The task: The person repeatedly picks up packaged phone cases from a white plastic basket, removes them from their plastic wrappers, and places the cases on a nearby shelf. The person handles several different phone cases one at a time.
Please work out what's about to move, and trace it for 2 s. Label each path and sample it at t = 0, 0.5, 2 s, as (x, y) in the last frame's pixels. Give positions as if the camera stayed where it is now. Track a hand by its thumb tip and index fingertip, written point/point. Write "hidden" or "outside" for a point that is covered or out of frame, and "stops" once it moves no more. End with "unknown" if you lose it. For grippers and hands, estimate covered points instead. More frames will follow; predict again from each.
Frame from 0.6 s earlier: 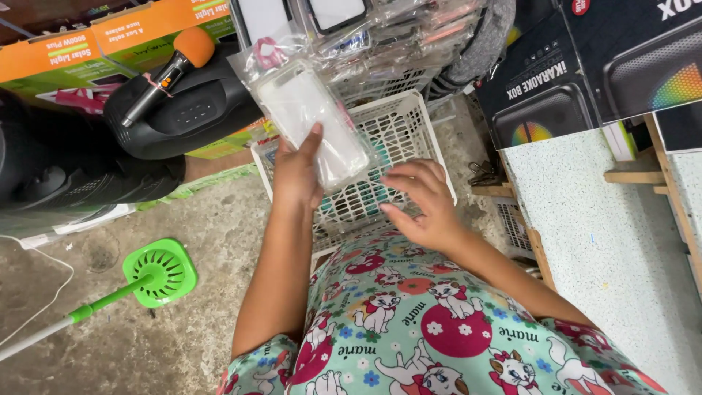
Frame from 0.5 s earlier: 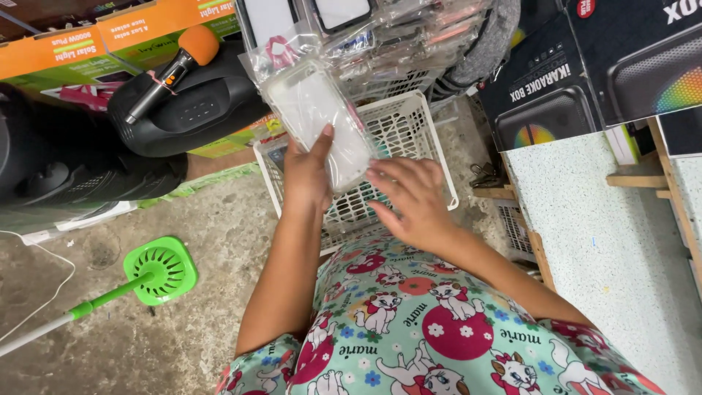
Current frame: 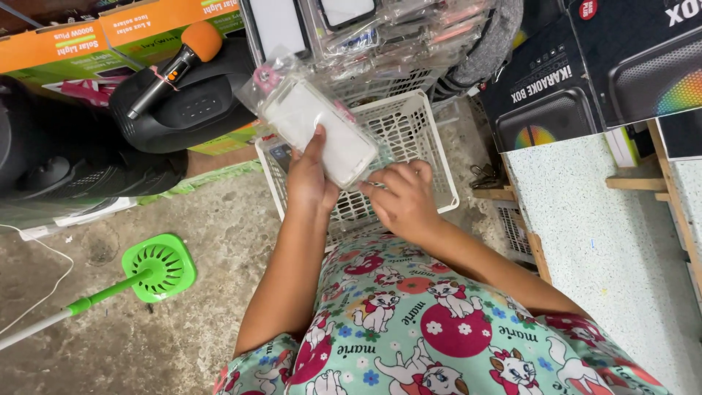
bunch of plastic-wrapped phone cases, clear one on top: (317, 127) (326, 133) (340, 172)
left hand: (319, 129)/(318, 117) (310, 144)/(322, 124) (292, 136)/(290, 137)
right hand: (373, 194)/(361, 186) (386, 171)/(384, 164) (385, 188)/(386, 186)

